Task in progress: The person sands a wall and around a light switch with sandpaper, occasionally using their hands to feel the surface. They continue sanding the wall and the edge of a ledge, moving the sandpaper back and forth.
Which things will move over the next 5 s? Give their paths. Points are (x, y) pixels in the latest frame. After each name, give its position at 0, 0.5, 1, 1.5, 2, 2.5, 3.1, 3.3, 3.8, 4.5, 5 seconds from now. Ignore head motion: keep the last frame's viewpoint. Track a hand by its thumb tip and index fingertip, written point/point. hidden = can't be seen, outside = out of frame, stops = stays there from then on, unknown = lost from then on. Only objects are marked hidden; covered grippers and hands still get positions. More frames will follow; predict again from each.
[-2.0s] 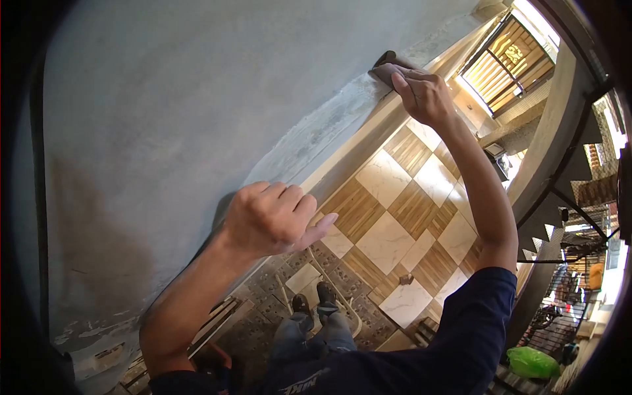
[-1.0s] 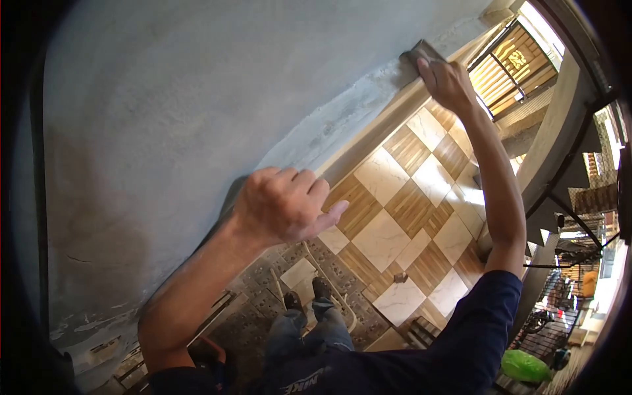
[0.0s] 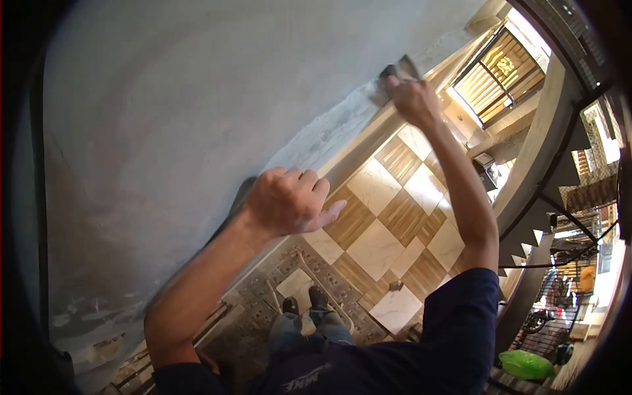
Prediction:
folded sheet of sandpaper: (404, 70) (380, 91) (364, 98) (362, 96) (375, 89) (341, 120) (342, 115) (376, 93) (353, 113) (323, 145) (305, 289)
left hand: (336, 201)/(303, 199) (335, 201)/(303, 199) (338, 197)/(305, 191) (339, 197)/(306, 190) (340, 194)/(307, 187) (345, 191)/(300, 186) (348, 190)/(301, 189) (348, 190)/(306, 187) (351, 195)/(306, 190) (355, 210)/(309, 193) (341, 293)/(304, 281)
right hand: (394, 81)/(392, 78) (363, 108)/(367, 97) (331, 120)/(355, 98) (355, 106)/(358, 96) (353, 98)/(360, 100) (338, 132)/(340, 128) (341, 127)/(342, 123) (360, 115)/(359, 111) (357, 126)/(348, 120) (318, 175)/(303, 163) (300, 298)/(297, 292)

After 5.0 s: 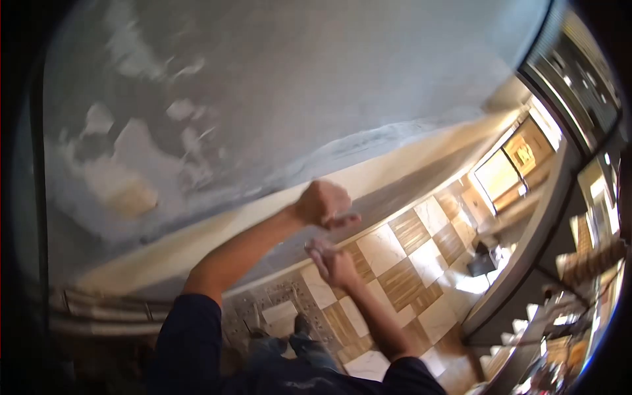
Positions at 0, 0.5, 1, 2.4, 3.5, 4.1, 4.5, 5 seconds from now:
folded sheet of sandpaper: (320, 247) (213, 338) (106, 329) (62, 286) (76, 281) (75, 281) (75, 275) (74, 281)
left hand: (356, 223)/(332, 214) (214, 339)/(215, 336) (105, 327)/(111, 326) (58, 274)/(59, 284) (71, 269)/(73, 276) (74, 267)/(75, 279) (77, 263)/(82, 271) (71, 265)/(76, 278)
right hand: (315, 252)/(312, 249) (197, 324)/(208, 322) unknown

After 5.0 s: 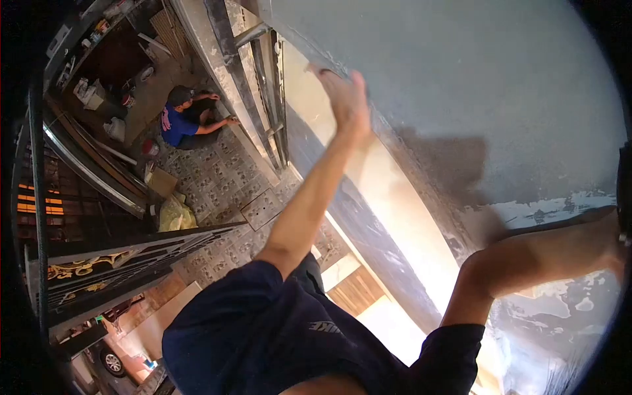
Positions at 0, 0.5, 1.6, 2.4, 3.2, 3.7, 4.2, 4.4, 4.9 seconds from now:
folded sheet of sandpaper: (324, 74) (322, 66) (340, 101) (328, 108) (338, 100) (337, 99) (332, 89) (305, 57) (278, 39)
left hand: (358, 72)/(324, 72) (359, 70)/(323, 59) (353, 104)/(339, 86) (348, 120)/(346, 108) (355, 114)/(351, 99) (370, 116)/(345, 91) (363, 119)/(343, 81) (329, 70)/(316, 46) (291, 32)/(284, 24)

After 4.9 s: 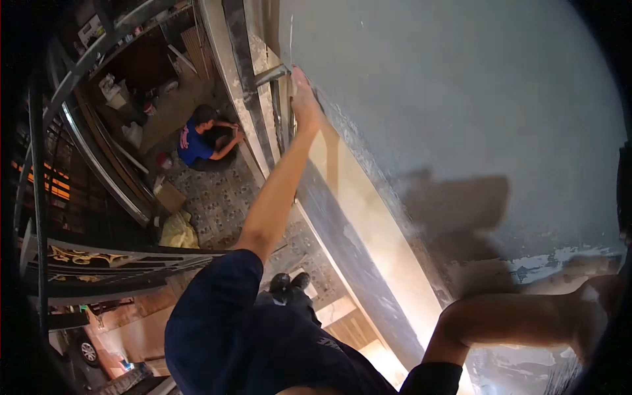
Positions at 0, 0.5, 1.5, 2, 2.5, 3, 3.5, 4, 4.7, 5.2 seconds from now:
folded sheet of sandpaper: (294, 85) (301, 95) (317, 117) (335, 140) (322, 127) (317, 118) (310, 110) (282, 71) (293, 84) (290, 84)
left hand: (306, 81)/(301, 71) (296, 68)/(297, 67) (328, 110)/(319, 96) (360, 143)/(338, 120) (346, 127)/(327, 108) (345, 119)/(322, 102) (335, 102)/(313, 88) (302, 70)/(295, 66) (313, 76)/(294, 67) (312, 72)/(291, 67)

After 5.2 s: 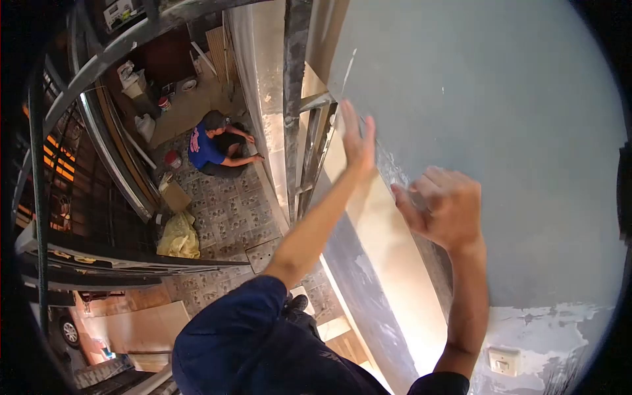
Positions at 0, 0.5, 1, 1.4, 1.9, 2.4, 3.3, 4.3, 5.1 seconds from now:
folded sheet of sandpaper: (342, 120) (344, 126) (355, 143) (372, 174) (357, 147) (360, 160) (365, 168) (337, 347) outside
left hand: (369, 114)/(343, 101) (370, 120)/(345, 107) (383, 143)/(360, 126) (411, 202)/(380, 159) (394, 154)/(363, 129) (396, 173)/(367, 145) (373, 180)/(366, 163) (317, 346)/(328, 346) outside
right hand: (399, 189)/(424, 199) (403, 201)/(427, 210) (432, 205)/(453, 220) (446, 199)/(460, 211) (462, 218)/(479, 232) (465, 204)/(480, 219) (464, 211)/(483, 228) (368, 294)/(360, 284) outside/(387, 394)

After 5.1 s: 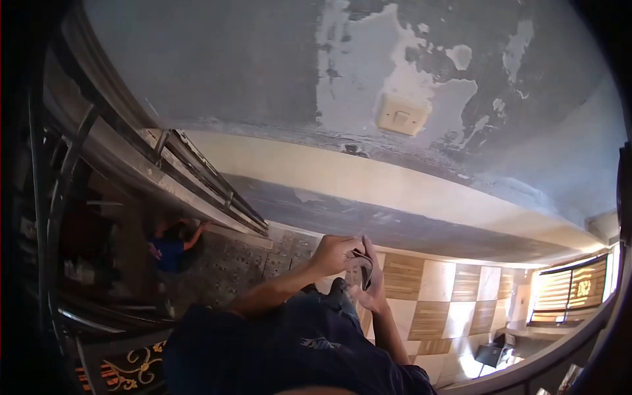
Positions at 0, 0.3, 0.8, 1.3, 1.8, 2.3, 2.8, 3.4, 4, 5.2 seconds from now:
folded sheet of sandpaper: (359, 269) (388, 240) (477, 181) (522, 190) (524, 188) (491, 190) (488, 189) (503, 189) (501, 189) (440, 174)
left hand: (367, 261)/(365, 252) (389, 212)/(387, 196) (369, 106)/(354, 65) (372, 104)/(366, 64) (395, 110)/(359, 63) (376, 103)/(359, 71) (377, 102)/(357, 74) (380, 105)/(361, 75) (388, 130)/(378, 92) (350, 122)/(338, 88)
right hand: (351, 286)/(368, 240) (389, 253)/(395, 230) (452, 166)/(480, 181) (501, 190)/(518, 196) (513, 177)/(522, 179) (463, 182)/(489, 181) (464, 185)/(487, 179) (493, 188)/(492, 177) (495, 186)/(497, 179) (421, 165)/(446, 164)

